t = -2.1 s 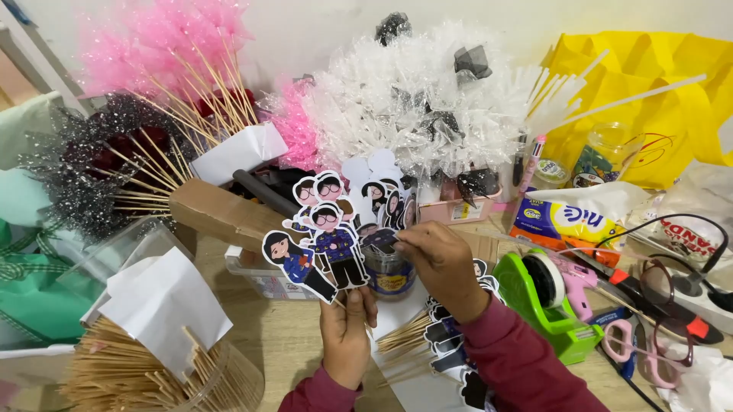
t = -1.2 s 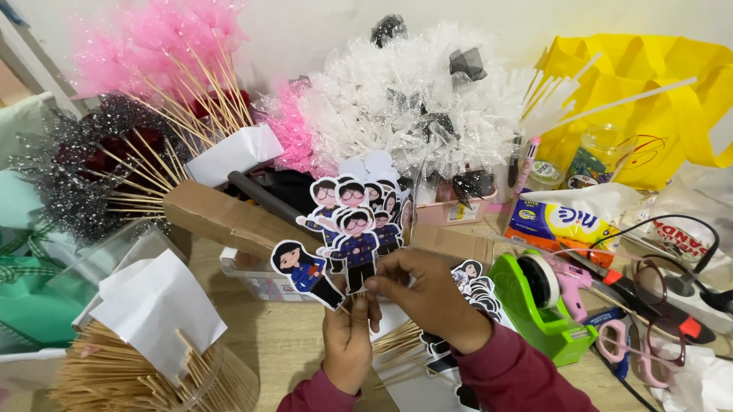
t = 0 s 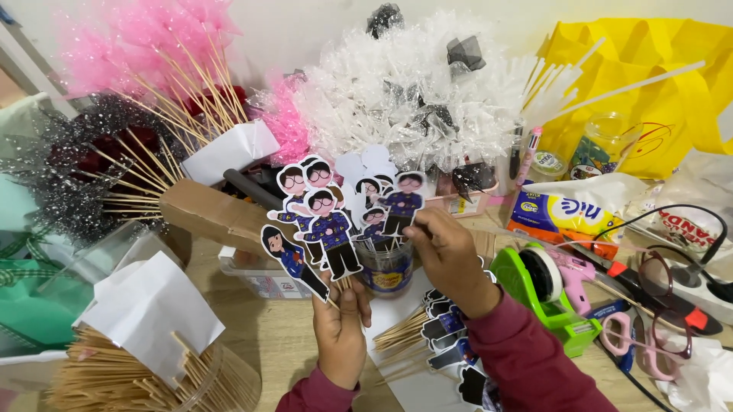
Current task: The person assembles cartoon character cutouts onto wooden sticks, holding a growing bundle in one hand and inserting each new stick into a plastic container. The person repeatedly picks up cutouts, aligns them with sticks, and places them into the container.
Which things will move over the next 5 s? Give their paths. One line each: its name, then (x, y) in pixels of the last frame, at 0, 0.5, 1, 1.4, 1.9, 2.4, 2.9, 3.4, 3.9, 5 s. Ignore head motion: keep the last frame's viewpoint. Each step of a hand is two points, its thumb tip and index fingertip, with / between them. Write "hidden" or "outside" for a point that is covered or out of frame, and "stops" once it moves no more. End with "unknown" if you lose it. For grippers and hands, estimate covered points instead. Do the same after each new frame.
small bunch of cartoon cutouts on sticks: (314, 227) (320, 225) (320, 225) (341, 231) (322, 226) (322, 225) (325, 224) (324, 223) (326, 224) (334, 242)
blue-shirted man cutout on a stick: (402, 205) (392, 222) (385, 233) (385, 233) (385, 233) (385, 233) hidden hidden hidden hidden
blue-shirted man cutout on a stick: (331, 231) (339, 233) (338, 233) (358, 239) (442, 201) (420, 196) (385, 224) (381, 221) (380, 222) hidden
brown-outfit character cutout on a stick: hidden hidden hidden hidden (335, 212) (336, 212) (339, 210) (338, 210) (339, 210) (347, 232)
black-hijab, blue-top woman cutout on a stick: (292, 261) (297, 261) (297, 261) (314, 262) (306, 260) (305, 259) (308, 258) (307, 258) (307, 258) (313, 282)
left hand: (349, 291)/(339, 268) (352, 293)/(344, 267) (352, 293)/(345, 270) (360, 295)/(361, 273) (352, 290)/(354, 278) (352, 291)/(351, 275) (353, 290)/(358, 279) (354, 290)/(355, 276) (354, 290)/(353, 274) (361, 301)/(365, 288)
right hand: (408, 228)/(408, 226) (399, 245)/(409, 247) (396, 244)/(406, 245) (365, 282)/(383, 271) (429, 228)/(433, 238) (415, 223)/(425, 230) (391, 249)/(403, 248) (388, 243)/(403, 247) (387, 248)/(407, 259) (367, 297)/(375, 264)

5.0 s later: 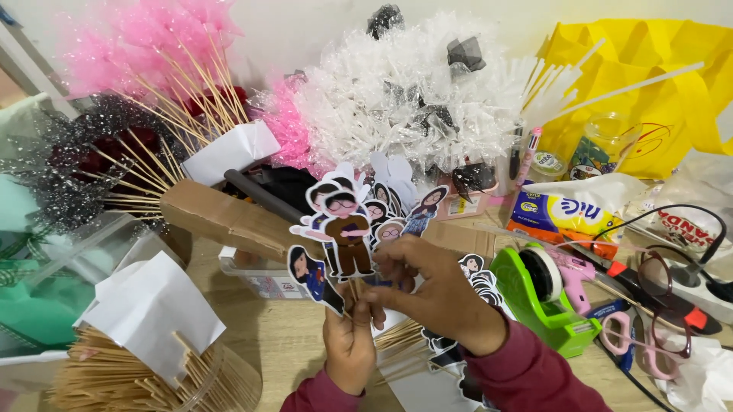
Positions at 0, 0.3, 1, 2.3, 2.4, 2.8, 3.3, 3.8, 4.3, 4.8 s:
small bunch of cartoon cutouts on sticks: (334, 243) (347, 243) (305, 235) (358, 241) (357, 237) (338, 231) (314, 227) (313, 229) (352, 251) (327, 247)
brown-outfit character cutout on a stick: (348, 232) (364, 234) (467, 195) hidden hidden hidden (377, 231) hidden hidden hidden
brown-outfit character cutout on a stick: hidden hidden hidden hidden hidden (411, 217) (539, 180) (388, 227) stops
blue-shirted man cutout on a stick: hidden hidden hidden hidden (396, 217) (378, 204) (341, 195) (342, 196) (413, 227) (527, 182)
blue-shirted man cutout on a stick: hidden hidden hidden hidden (347, 226) (327, 221) (299, 222) (299, 222) (356, 236) (331, 228)
black-hijab, blue-top woman cutout on a stick: (314, 283) (328, 284) (291, 272) (335, 278) (326, 278) (314, 274) (291, 275) (291, 275) (333, 291) (315, 283)
left hand: (361, 301)/(366, 288) (369, 303)/(376, 287) (346, 295)/(343, 277) (369, 301)/(376, 282) (364, 300)/(368, 275) (356, 298)/(352, 271) (345, 296)/(339, 271) (344, 297)/(339, 272) (372, 307)/(380, 288) (359, 302)/(358, 279)
right hand: (368, 297)/(376, 265) (372, 283)/(380, 262) (445, 217)/(436, 230) (378, 280)/(380, 282) (386, 270)/(382, 261) (389, 268)/(386, 249) (484, 208)/(491, 204) (397, 252)/(402, 253) (413, 289)/(420, 271) (471, 216)/(469, 228)

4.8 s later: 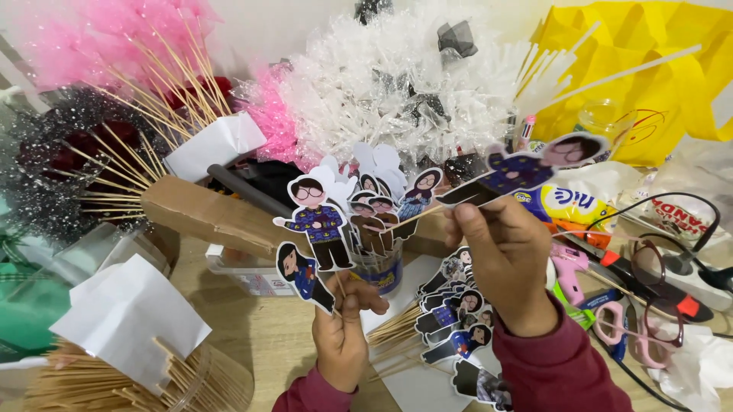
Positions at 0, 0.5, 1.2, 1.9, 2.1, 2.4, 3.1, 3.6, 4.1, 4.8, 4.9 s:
small bunch of cartoon cutouts on sticks: (316, 243) (318, 237) (329, 234) (345, 241) hidden hidden hidden hidden hidden hidden hidden
blue-shirted man cutout on a stick: (521, 172) (412, 195) hidden hidden hidden hidden hidden hidden hidden hidden hidden
blue-shirted man cutout on a stick: (320, 223) (321, 220) (335, 216) (356, 223) (381, 204) (521, 168) (344, 223) stops
black-hijab, blue-top woman cutout on a stick: (304, 280) (307, 275) (318, 268) (335, 271) (334, 274) (327, 274) (327, 271) (369, 285) (434, 213) (381, 227) (381, 227)
left hand: (350, 299)/(349, 274) (350, 298)/(349, 272) (355, 296)/(351, 270) (362, 300)/(367, 277) (362, 303)/(365, 275) (358, 302)/(361, 275) (356, 302)/(361, 275) (381, 319)/(403, 329) (373, 299)/(371, 275) (434, 381)/(430, 329) (434, 405)/(423, 302)
right hand: (463, 209)/(461, 221) (397, 232)/(418, 249) (394, 241)/(403, 247) (371, 276)/(379, 277) (383, 261)/(375, 254) (472, 208)/(469, 230) (392, 249)/(405, 253) (369, 311)/(364, 301) (411, 232)/(420, 234) (465, 220)/(467, 227) (501, 221)/(504, 230)

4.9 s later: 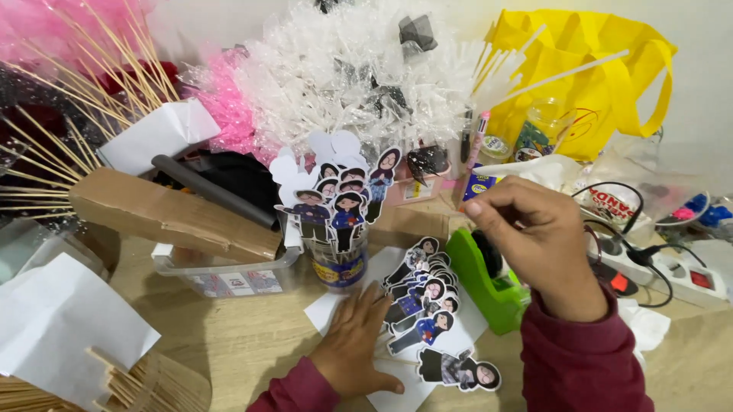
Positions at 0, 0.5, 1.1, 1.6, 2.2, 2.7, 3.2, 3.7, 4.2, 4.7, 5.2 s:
large bunch of cartoon cutouts on sticks: (421, 298) (439, 313) (478, 330) (478, 366) (485, 381) (460, 353) (285, 233) (297, 221) (270, 227) (240, 236) (234, 235)
black-hijab, patterned-top woman cutout on a stick: (458, 371) (458, 371) (473, 373) (470, 378) (479, 377) (528, 360) (539, 200) (425, 165) (389, 173) (376, 186) (378, 177)
left hand: (405, 394)/(391, 294) (390, 340)/(381, 301) (371, 334)/(379, 324) (375, 331)/(382, 305) (370, 336)/(383, 301) (360, 342)/(380, 296) (305, 264)/(308, 256) (328, 259)/(313, 253) (327, 260)/(286, 265) (319, 255)/(284, 252) (317, 253)/(285, 247)
right hand: (469, 207)/(472, 217) (531, 334)/(524, 336) (487, 386)/(492, 367) (486, 389)/(493, 364) (497, 389)/(509, 370) (556, 357)/(575, 325) (584, 199)/(596, 184) (442, 160)/(446, 142) (393, 180)/(404, 166) (380, 208)/(385, 175) (359, 266)/(352, 239)

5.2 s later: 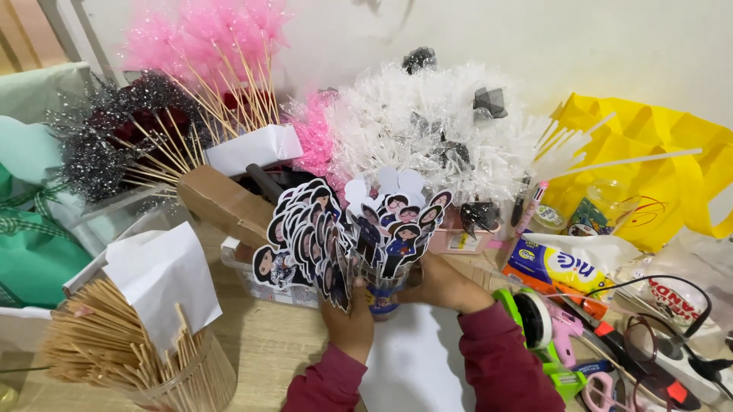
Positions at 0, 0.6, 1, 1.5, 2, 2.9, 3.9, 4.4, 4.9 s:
large bunch of cartoon cutouts on sticks: (312, 240) (303, 240) (302, 240) (294, 246) (316, 293) (291, 277) (296, 268) (352, 263) (352, 264)
clear plastic jar with a blue and yellow label: (383, 293) (386, 301) (385, 302) (385, 293) (398, 289) stops
purple-hijab woman cutout on a stick: hidden hidden hidden hidden hidden (482, 203) (415, 234) (426, 229) (426, 229)
black-hijab, blue-top woman cutout on a stick: hidden hidden hidden hidden hidden (339, 309) (349, 302) (385, 318) (382, 316)
left hand: (359, 280)/(329, 269) (358, 279)/(339, 269) (354, 278)/(336, 276) (355, 278)/(322, 275) (354, 308)/(364, 282) (373, 297)/(372, 279) (376, 299)/(374, 276) (411, 324)/(414, 312) (408, 321)/(412, 309)
right hand: (394, 302)/(392, 275) (399, 306)/(389, 267) (397, 301)/(388, 256) (385, 290)/(401, 234) (425, 297)/(415, 269) (466, 235)/(475, 234) (416, 259)/(426, 271) (410, 281)/(415, 275) (418, 273)/(418, 265)

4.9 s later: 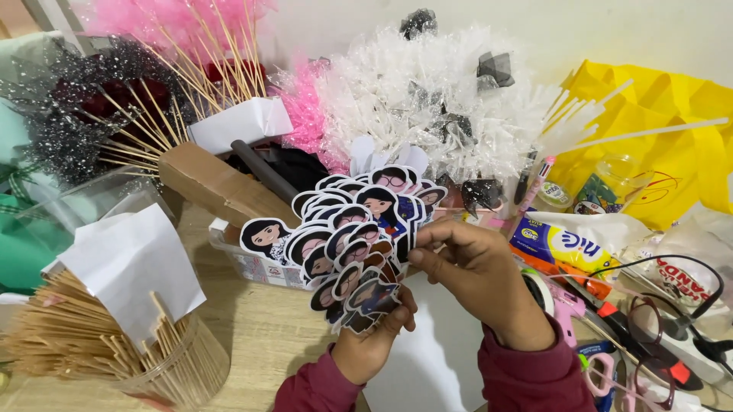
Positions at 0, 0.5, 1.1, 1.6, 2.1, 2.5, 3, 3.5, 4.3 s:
large bunch of cartoon cutouts on sticks: (344, 246) (295, 242) (275, 238) (275, 240) (277, 237) (280, 236) (289, 235) (311, 237) (262, 244)
blue-shirted man cutout on a stick: (402, 212) (511, 176) (494, 187) (457, 196) (472, 180) (436, 190) (412, 222) hidden hidden
black-hijab, blue-top woman cutout on a stick: (376, 301) (343, 284) (325, 274) (326, 271) (328, 269) (330, 268) (339, 266) (379, 255) (447, 212)
left hand: (402, 306)/(408, 293) (379, 285)/(385, 280) (363, 277)/(363, 268) (362, 276)/(365, 270) (364, 277)/(367, 269) (367, 276)/(371, 273) (377, 282)/(382, 282) (393, 293)/(399, 288) (357, 275)/(369, 275)
right hand: (413, 256)/(413, 248) (471, 217)/(476, 215) (462, 211)/(465, 211) (447, 219)/(457, 224) (456, 207)/(463, 211) (430, 217)/(434, 218) (419, 265)/(434, 264) (384, 279)/(388, 260) (434, 243)/(446, 232)

